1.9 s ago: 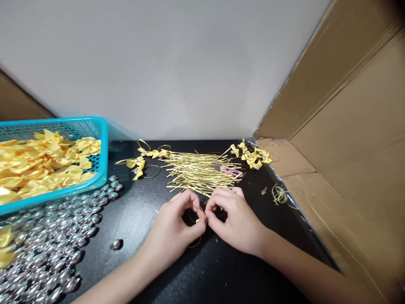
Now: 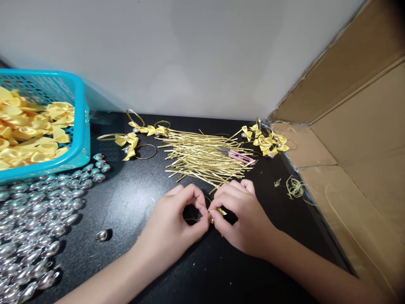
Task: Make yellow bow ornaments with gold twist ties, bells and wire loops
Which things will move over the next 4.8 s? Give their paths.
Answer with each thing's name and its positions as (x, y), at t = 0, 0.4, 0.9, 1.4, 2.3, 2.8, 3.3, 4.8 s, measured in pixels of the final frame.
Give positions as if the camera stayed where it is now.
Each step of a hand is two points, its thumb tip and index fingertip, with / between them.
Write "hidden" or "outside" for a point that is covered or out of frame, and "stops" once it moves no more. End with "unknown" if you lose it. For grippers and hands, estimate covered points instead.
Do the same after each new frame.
left hand: (203, 212)/(203, 213) (203, 210)/(201, 210) (201, 212)/(199, 211) (200, 211)/(198, 210) (202, 212)/(203, 223) (199, 211)/(200, 216) (201, 210)/(201, 214) (202, 212)/(203, 216)

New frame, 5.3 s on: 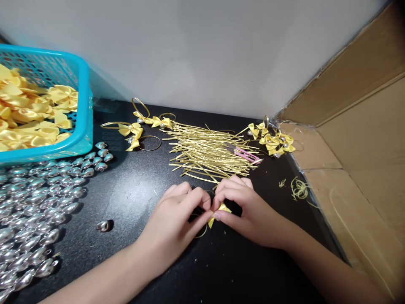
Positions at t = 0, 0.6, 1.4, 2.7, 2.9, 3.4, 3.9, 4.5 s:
right hand: (213, 214)/(217, 216) (215, 216)/(219, 217) (218, 212)/(219, 215) (219, 208)/(215, 212) (219, 206)/(215, 211) (215, 206)/(217, 213) (216, 208)/(214, 213) (218, 209)/(218, 216)

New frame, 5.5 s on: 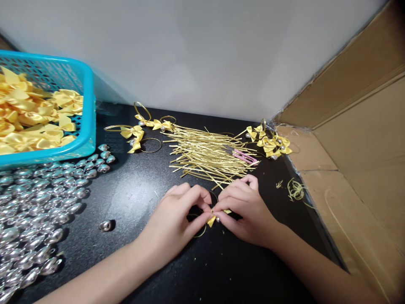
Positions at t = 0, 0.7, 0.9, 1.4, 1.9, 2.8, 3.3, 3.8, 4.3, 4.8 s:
yellow bow ornament with bell and gold loop: (215, 218) (216, 218) (215, 219) (219, 236) (223, 251) (220, 229) (219, 229) (218, 224) (216, 220) (216, 215)
left hand: (210, 212)/(209, 211) (213, 212)/(210, 204) (214, 213)/(212, 209) (220, 229)/(211, 231) (225, 249)/(207, 244) (217, 217)/(222, 231) (212, 218)/(216, 232) (215, 217)/(217, 230) (210, 220)/(215, 234) (214, 222)/(212, 224)
right hand: (216, 207)/(216, 215) (214, 208)/(216, 216) (214, 211)/(215, 217) (215, 233)/(219, 236) (217, 244)/(222, 249) (222, 215)/(223, 224) (221, 212)/(222, 221) (220, 207)/(223, 217) (226, 207)/(226, 218) (230, 206)/(225, 216)

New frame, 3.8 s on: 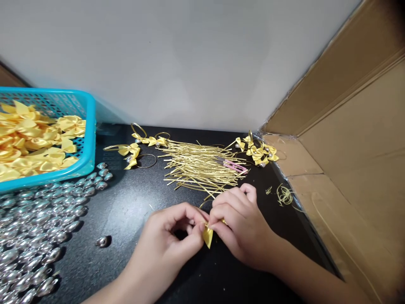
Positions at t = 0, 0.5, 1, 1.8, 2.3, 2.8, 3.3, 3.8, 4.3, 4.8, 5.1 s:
yellow bow ornament with bell and gold loop: (208, 232) (206, 228) (206, 223) (202, 221) (203, 221) (204, 222) (202, 224) stops
left hand: (205, 225)/(207, 238) (200, 229)/(205, 241) (204, 230)/(201, 232) (200, 222)/(198, 225) (201, 224)/(198, 225) (201, 225)/(196, 228) (201, 222)/(194, 227) (203, 224)/(195, 223) (201, 230)/(198, 228) (203, 227)/(195, 221) (201, 226)/(196, 218)
right hand: (210, 216)/(213, 225) (216, 216)/(215, 225) (220, 214)/(214, 224) (217, 219)/(215, 228) (214, 220)/(207, 230) (217, 220)/(216, 231) (215, 222)/(211, 229) (216, 225)/(210, 232) (223, 229)/(214, 237) stops

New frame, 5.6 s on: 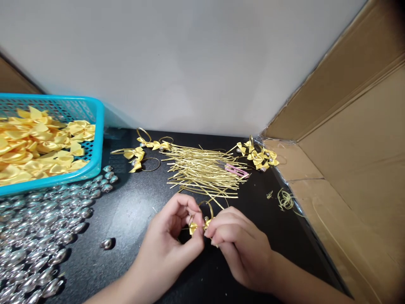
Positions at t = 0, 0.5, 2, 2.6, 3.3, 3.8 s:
yellow bow ornament with bell and gold loop: (200, 226) (200, 224) (204, 220) (206, 222) (205, 219) (208, 216)
pink thread snips: (234, 171) (234, 171) (229, 230) (227, 231) (244, 199) (226, 175)
left hand: (203, 225)/(199, 220) (201, 224)/(201, 217) (201, 227)/(200, 221) (201, 230)/(202, 224) (201, 224)/(196, 208) (206, 216)/(203, 209)
right hand: (223, 239)/(213, 255) (220, 218)/(212, 223) (230, 235)/(227, 233) (230, 233)/(227, 236) (241, 199)/(241, 196) (217, 181)/(215, 173)

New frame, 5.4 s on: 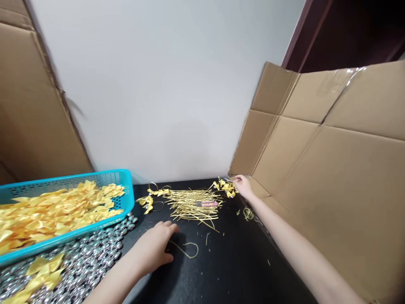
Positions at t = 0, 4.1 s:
right hand: (231, 179)/(232, 176) outside

